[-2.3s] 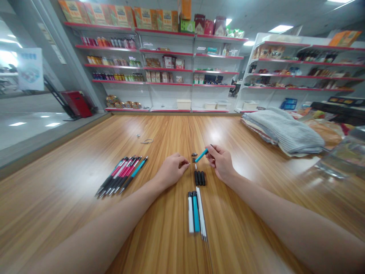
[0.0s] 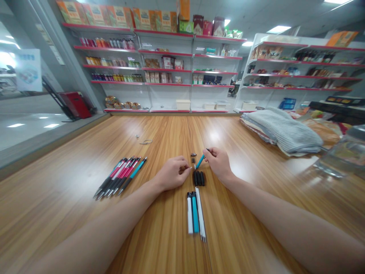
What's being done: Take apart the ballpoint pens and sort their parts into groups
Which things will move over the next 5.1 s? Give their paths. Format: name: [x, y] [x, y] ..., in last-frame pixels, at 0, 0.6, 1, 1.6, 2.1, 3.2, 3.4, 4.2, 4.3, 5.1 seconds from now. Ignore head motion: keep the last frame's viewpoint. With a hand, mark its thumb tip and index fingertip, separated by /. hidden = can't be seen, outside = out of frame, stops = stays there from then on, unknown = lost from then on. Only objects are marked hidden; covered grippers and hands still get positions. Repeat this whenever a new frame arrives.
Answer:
teal pen barrel: [201, 161] [201, 160] [201, 160] [201, 160] [200, 159] [173, 195] [173, 207] [182, 216] stops
left hand: [190, 170]/[190, 174] [190, 170]/[193, 173] [191, 171]/[196, 173] [191, 172]/[197, 173] [192, 169]/[194, 169] [182, 189]/[183, 183] [184, 192]/[183, 190] [188, 198]/[185, 199] [187, 197]/[186, 198] [177, 184]/[174, 187]

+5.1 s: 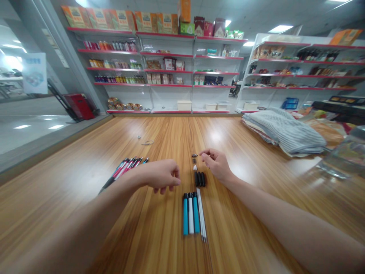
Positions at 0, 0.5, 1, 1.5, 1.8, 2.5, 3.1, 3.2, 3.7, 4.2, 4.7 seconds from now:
teal ballpoint pen: [145, 161] [145, 161] [134, 177] [152, 172] [188, 165] [193, 156] [193, 159] [192, 159] [191, 154] [185, 152] [176, 164]
black pen grip: [127, 186] [127, 186] [129, 186] [143, 184] [156, 175] [182, 156] [184, 161] [183, 161] [181, 153] [177, 147] [182, 155]
left hand: [178, 185]/[175, 188] [141, 166]/[141, 164] [143, 167]/[142, 167] [162, 163]/[157, 165] [188, 169]/[187, 169] [179, 159]/[179, 158] [180, 161]/[173, 170] [180, 160]/[171, 170] [176, 150]/[175, 162] [171, 141]/[179, 144] [191, 168]/[195, 164]
right hand: [204, 155]/[200, 156] [203, 156]/[200, 156] [204, 156]/[200, 157] [203, 155]/[200, 156] [195, 168]/[197, 165] [207, 150]/[207, 152] [206, 152]/[205, 152] [205, 152]/[205, 152] [206, 154]/[204, 153] [198, 162]/[196, 157] [196, 167]/[202, 174]

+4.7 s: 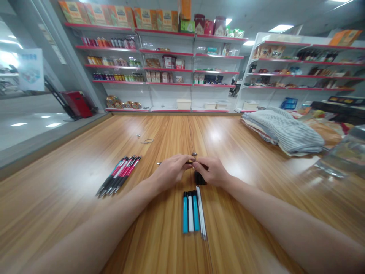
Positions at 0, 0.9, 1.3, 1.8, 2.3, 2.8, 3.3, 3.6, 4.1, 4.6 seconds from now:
teal ballpoint pen: [177, 162] [187, 164] [187, 164] [177, 165] [174, 165] [147, 174] [145, 175] [146, 175] stops
black pen grip: [182, 152] [191, 164] [191, 164] hidden hidden hidden hidden hidden hidden hidden
small metal pen tip: hidden hidden hidden hidden [194, 162] [201, 158] [201, 159] [203, 154] [196, 146] [193, 149]
left hand: [191, 166]/[195, 162] [190, 167]/[193, 165] [190, 167]/[192, 166] [189, 166]/[192, 164] [189, 166]/[191, 163] [181, 159]/[182, 158] stops
right hand: [196, 165]/[202, 173] [196, 163]/[201, 171] [196, 164]/[201, 171] [196, 164]/[201, 171] [196, 163]/[198, 168] [202, 158]/[201, 159] [204, 159]/[201, 159] [205, 154]/[203, 154] [198, 145]/[197, 145] [194, 147]/[192, 147]

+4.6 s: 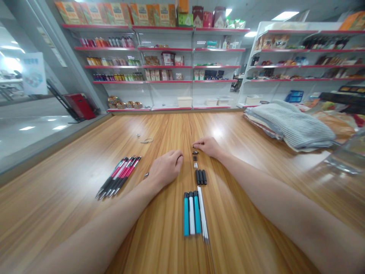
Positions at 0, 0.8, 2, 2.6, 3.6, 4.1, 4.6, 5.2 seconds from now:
left hand: [182, 158]/[183, 158] [183, 158]/[183, 158] [184, 160]/[187, 157] [184, 161]/[187, 158] [187, 160]/[190, 154] stops

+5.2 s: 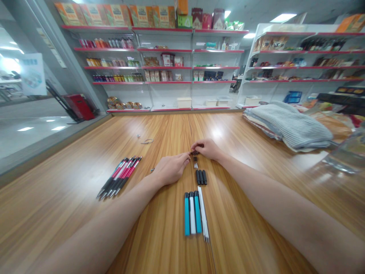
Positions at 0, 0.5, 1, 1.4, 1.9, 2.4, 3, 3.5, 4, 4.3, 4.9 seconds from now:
teal ballpoint pen: [153, 170] [153, 169] [153, 169] [172, 162] [188, 159] [190, 161] stops
black pen grip: hidden hidden hidden [180, 159] [194, 158] [195, 160] [196, 162] [199, 161] [200, 159] stops
left hand: [189, 161]/[191, 157] [189, 161]/[191, 157] [188, 161]/[191, 159] [182, 159]/[183, 164] [189, 161]/[194, 157] [192, 163]/[192, 163] [192, 165]/[191, 166] [189, 165]/[187, 171] [193, 166]/[195, 162] [193, 165]/[192, 164] [193, 165]/[192, 165]
right hand: [197, 148]/[192, 149] [197, 149]/[191, 150] [197, 147]/[192, 148] [207, 142]/[203, 141] [205, 156]/[205, 153] [201, 156]/[212, 165] [201, 160]/[206, 168] [204, 158]/[200, 162] [202, 161]/[198, 158] [203, 160]/[199, 147] [202, 160]/[197, 151]

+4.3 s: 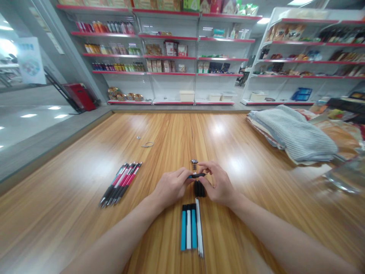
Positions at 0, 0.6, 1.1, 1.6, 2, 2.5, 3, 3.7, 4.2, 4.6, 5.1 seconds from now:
black pen grip: [200, 175] [200, 175] [195, 177] [202, 173] [200, 176] [211, 169] [211, 178] [207, 184] [205, 183] [211, 177] [210, 182]
left hand: [191, 180]/[191, 178] [191, 180]/[191, 178] [191, 181]/[190, 181] [186, 179]/[190, 179] [191, 179]/[184, 183] [190, 179]/[180, 185] [190, 180]/[182, 186] [193, 184]/[185, 190] stops
right hand: [202, 177]/[199, 164] [201, 178]/[197, 168] [201, 177]/[197, 168] [204, 177]/[197, 170] [204, 177]/[197, 176] [212, 169]/[207, 169] [215, 177]/[218, 180] [208, 183]/[214, 194] [206, 185]/[208, 186] [213, 179]/[212, 178] [214, 181]/[209, 181]

